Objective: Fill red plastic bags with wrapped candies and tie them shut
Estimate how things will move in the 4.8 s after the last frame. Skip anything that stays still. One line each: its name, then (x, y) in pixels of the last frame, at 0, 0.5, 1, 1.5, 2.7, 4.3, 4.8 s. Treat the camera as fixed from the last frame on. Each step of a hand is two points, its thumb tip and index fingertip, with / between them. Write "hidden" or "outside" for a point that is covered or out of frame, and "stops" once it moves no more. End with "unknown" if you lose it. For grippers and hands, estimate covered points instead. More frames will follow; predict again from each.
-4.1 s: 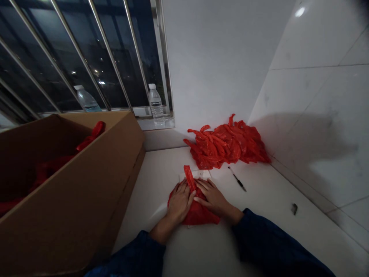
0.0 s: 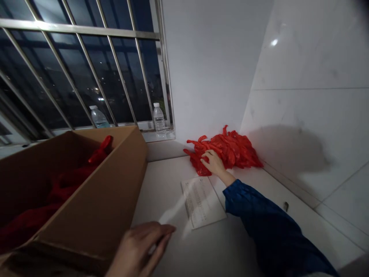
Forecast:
red plastic bag: (203, 162) (204, 160) (193, 195) (196, 191) (197, 195) (201, 199) (202, 204)
right hand: (203, 160)/(203, 158) (204, 149)/(203, 147) (205, 192)/(211, 194) (211, 185)/(212, 188) (217, 189)/(219, 185) (203, 203)/(199, 200) (201, 210)/(194, 192)

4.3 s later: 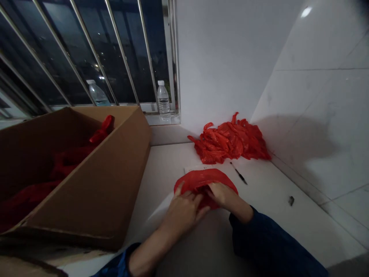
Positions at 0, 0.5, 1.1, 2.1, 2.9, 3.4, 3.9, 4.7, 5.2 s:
red plastic bag: (204, 187) (206, 193) (203, 197) (203, 197) (203, 197) (203, 197) (203, 190) stops
red candy packet with white lettering: hidden (201, 188) (200, 184) (203, 188) (200, 179) (202, 182) (211, 188) hidden hidden
left hand: (208, 208)/(205, 200) (193, 191)/(193, 182) (192, 181)/(191, 185) (195, 182)/(192, 191) (193, 181)/(189, 190) (192, 181)/(190, 190) (196, 197)/(200, 195) (194, 209)/(191, 191) (196, 205)/(191, 187)
right hand: (205, 191)/(201, 187) (203, 198)/(197, 179) (203, 190)/(203, 167) (201, 186)/(202, 189) (207, 182)/(205, 181) (209, 184)/(208, 187) (210, 190)/(209, 187) (208, 192)/(208, 192) (201, 198)/(203, 190)

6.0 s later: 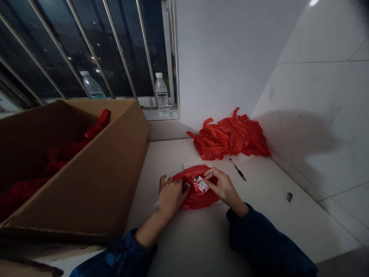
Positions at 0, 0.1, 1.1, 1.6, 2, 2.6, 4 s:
red plastic bag: (196, 189) (196, 189) (195, 193) (194, 190) (197, 189) (205, 184) (198, 190)
left hand: (189, 189)/(183, 187) (189, 189)/(182, 188) (191, 186)/(194, 168) (186, 200)/(185, 197) (189, 222)/(191, 203) (186, 156)/(189, 159) (196, 165)/(198, 163)
right hand: (206, 180)/(204, 177) (207, 176)/(209, 174) (203, 184)/(202, 175) (210, 178)/(206, 172) (214, 183)/(214, 179) (224, 151)/(218, 150) (204, 175)/(204, 177)

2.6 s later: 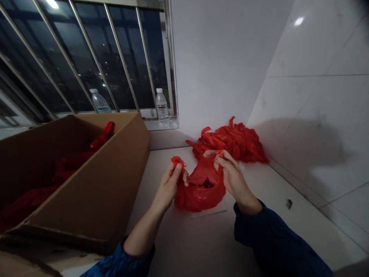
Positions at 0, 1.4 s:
red plastic bag: (200, 190) (195, 196)
left hand: (182, 164)/(186, 167) (193, 172)/(196, 170)
right hand: (218, 158)/(212, 158) (200, 182)/(200, 184)

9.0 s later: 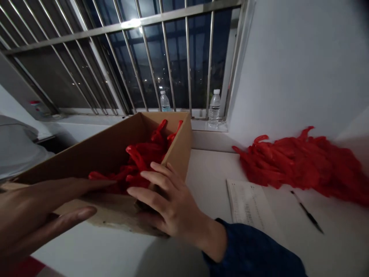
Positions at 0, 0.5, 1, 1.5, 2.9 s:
red plastic bag: (254, 165) (254, 165) (259, 157) (249, 197) (248, 201)
large cardboard box: (118, 169) (144, 156) stops
right hand: (136, 218)/(130, 193) (212, 197)/(208, 184) (251, 164)/(252, 161) (256, 207)/(260, 209) (261, 209)/(260, 210)

